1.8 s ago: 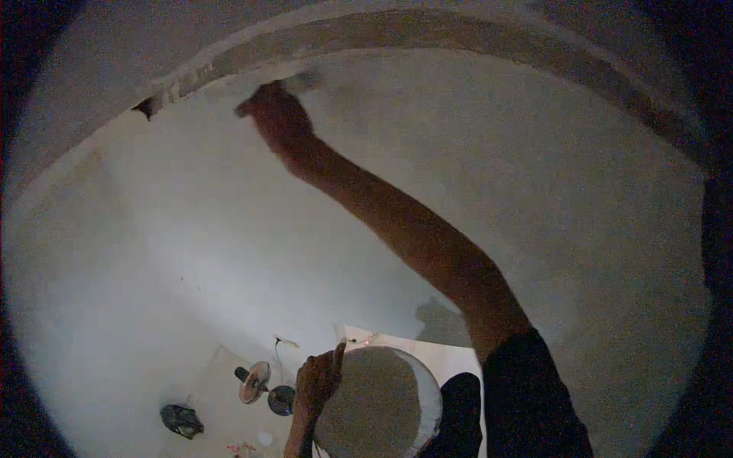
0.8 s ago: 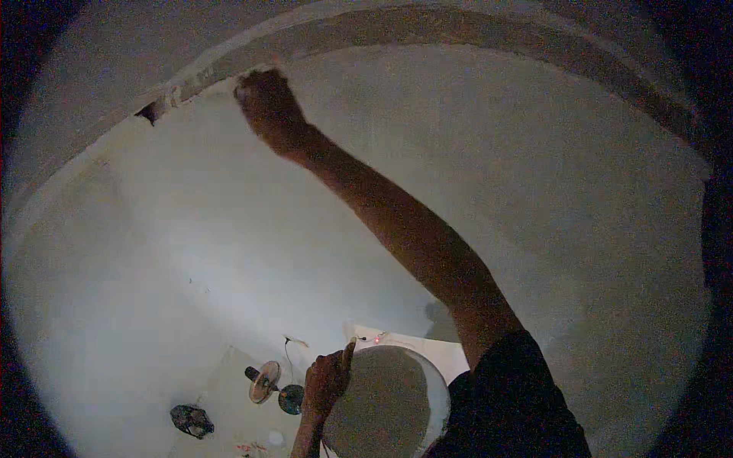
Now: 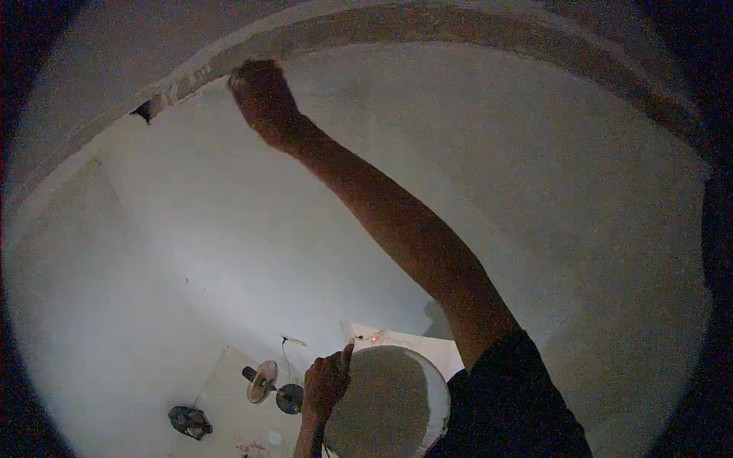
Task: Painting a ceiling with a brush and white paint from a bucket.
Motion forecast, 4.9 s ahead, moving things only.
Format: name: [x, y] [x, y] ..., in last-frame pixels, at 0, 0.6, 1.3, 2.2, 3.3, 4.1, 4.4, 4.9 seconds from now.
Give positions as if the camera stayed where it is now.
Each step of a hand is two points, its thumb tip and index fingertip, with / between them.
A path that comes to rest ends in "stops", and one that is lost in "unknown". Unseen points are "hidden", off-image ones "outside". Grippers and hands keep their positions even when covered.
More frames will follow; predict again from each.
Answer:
paint-covered flat paintbrush: [243, 74] [353, 54] [437, 48] [302, 66] [211, 106] [403, 87] [445, 79] [486, 359]
right hand: [236, 87]/[234, 82] [329, 74]/[327, 70] [414, 57]/[420, 47] [263, 88]/[249, 80] [206, 117]/[210, 114] [379, 109]/[380, 102] [438, 82]/[445, 77] [490, 359]/[490, 349]

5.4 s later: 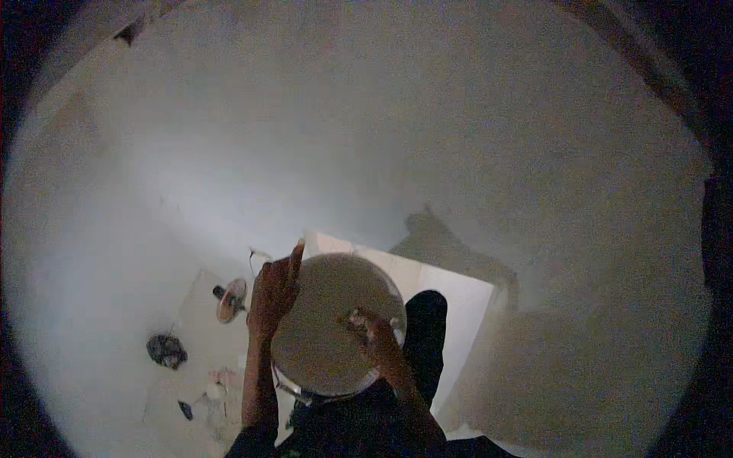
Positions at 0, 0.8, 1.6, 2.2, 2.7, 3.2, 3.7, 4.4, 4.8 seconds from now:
paint-covered flat paintbrush: [354, 321] [353, 315] [362, 313] [384, 293] [389, 272] [384, 258] [378, 239] [388, 257] [366, 241]
right hand: [344, 325]/[353, 315] [347, 310]/[356, 304] [355, 317]/[362, 303] [400, 281]/[396, 284] [396, 267]/[394, 268] [386, 254]/[385, 250] [382, 238]/[375, 229] [391, 241]/[394, 234] [362, 237]/[366, 223]

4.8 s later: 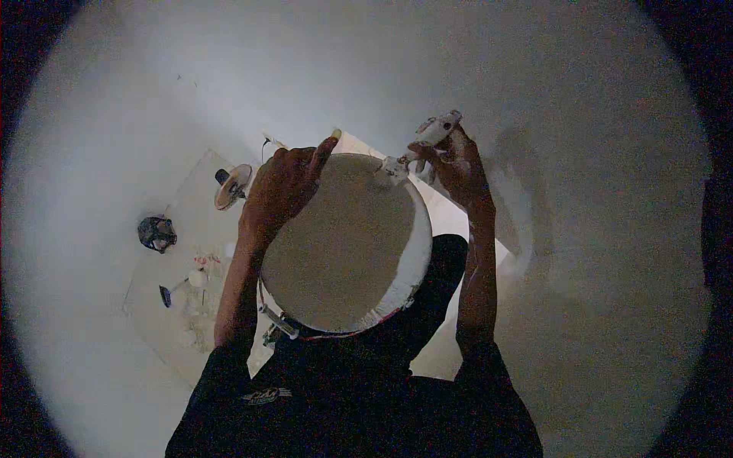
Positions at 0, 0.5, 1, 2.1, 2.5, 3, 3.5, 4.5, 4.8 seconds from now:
paint-covered flat paintbrush: [417, 150] [424, 142] [429, 148] [398, 255] [427, 234] [473, 82] outside outside outside
right hand: [416, 144]/[422, 131] [435, 133]/[441, 118] [435, 137]/[447, 119] [429, 264]/[413, 255] [435, 246]/[432, 233] [474, 114]/[477, 81] outside outside outside

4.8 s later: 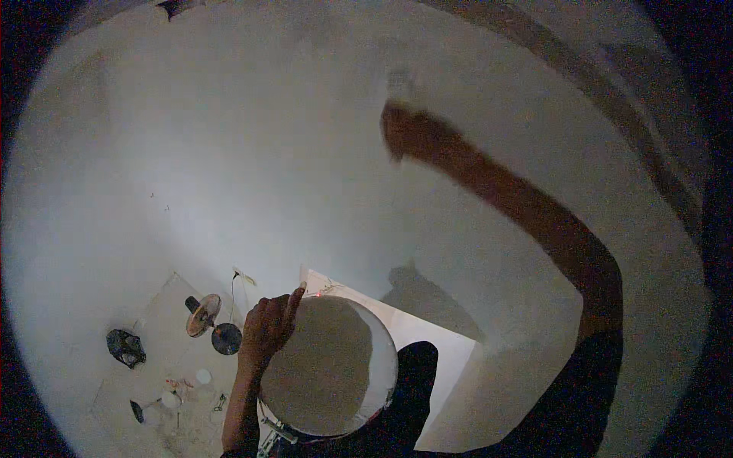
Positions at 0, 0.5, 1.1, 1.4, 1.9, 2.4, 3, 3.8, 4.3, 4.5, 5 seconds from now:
paint-covered flat paintbrush: [397, 103] [423, 42] [407, 56] [367, 149] [357, 186] [386, 143] [389, 145] [377, 168] [420, 52] [379, 183] [394, 115]
right hand: [381, 141]/[389, 130] [398, 92]/[401, 80] [398, 92]/[411, 79] [372, 149]/[377, 141] [366, 179]/[373, 169] [374, 176]/[386, 162] [382, 171]/[388, 159] [375, 180]/[382, 175] [413, 97]/[414, 88] [379, 191]/[382, 183] [373, 142]/[380, 134]

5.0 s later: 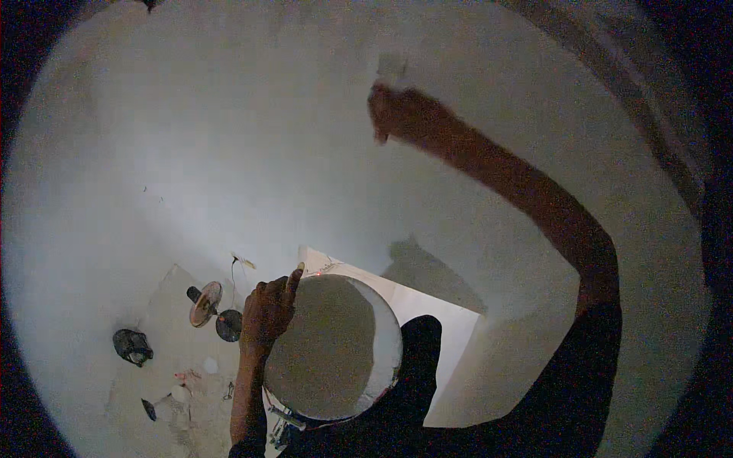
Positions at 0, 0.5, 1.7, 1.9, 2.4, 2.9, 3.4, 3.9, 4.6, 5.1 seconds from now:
paint-covered flat paintbrush: [387, 89] [380, 55] [386, 161] [396, 208] [354, 346] [340, 344] [349, 339] [374, 320] [379, 322] [389, 302]
left hand: [286, 296]/[292, 269] [285, 292]/[293, 266] [286, 294]/[292, 265] [288, 294]/[290, 265] [283, 296]/[290, 258] [291, 290]/[299, 255] stops
right hand: [366, 117]/[373, 109] [362, 92]/[369, 85] [374, 184]/[378, 170] [397, 229]/[403, 214] [350, 343]/[355, 340] [340, 347]/[345, 334] [345, 344]/[353, 339] [377, 320]/[382, 314] [384, 316]/[388, 317] [398, 294]/[398, 289]

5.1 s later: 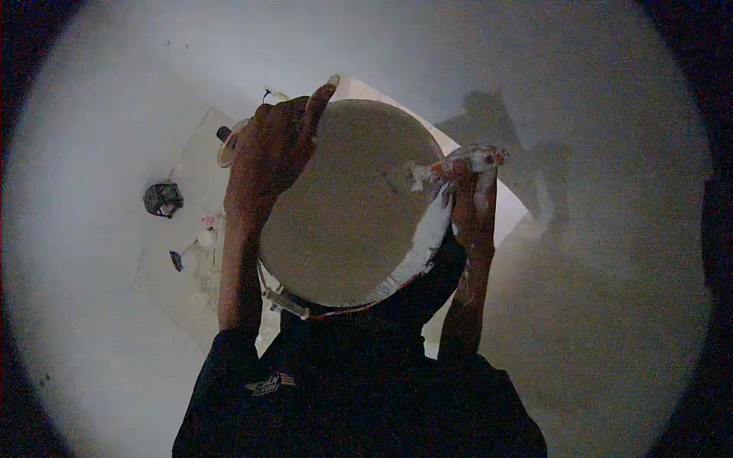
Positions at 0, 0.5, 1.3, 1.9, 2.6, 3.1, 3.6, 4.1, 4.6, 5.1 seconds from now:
paint-covered flat paintbrush: [442, 169] [444, 133] [457, 120] [467, 117] [480, 112] [493, 115] [492, 152] [470, 149] [481, 150] [493, 148]
right hand: [458, 164]/[458, 156] [449, 125]/[451, 121] [466, 113]/[462, 108] [482, 110]/[481, 99] [503, 105]/[494, 95] [515, 111]/[518, 96] [527, 139]/[527, 130] [485, 143]/[488, 132] [502, 147]/[504, 136] [516, 141]/[517, 133]

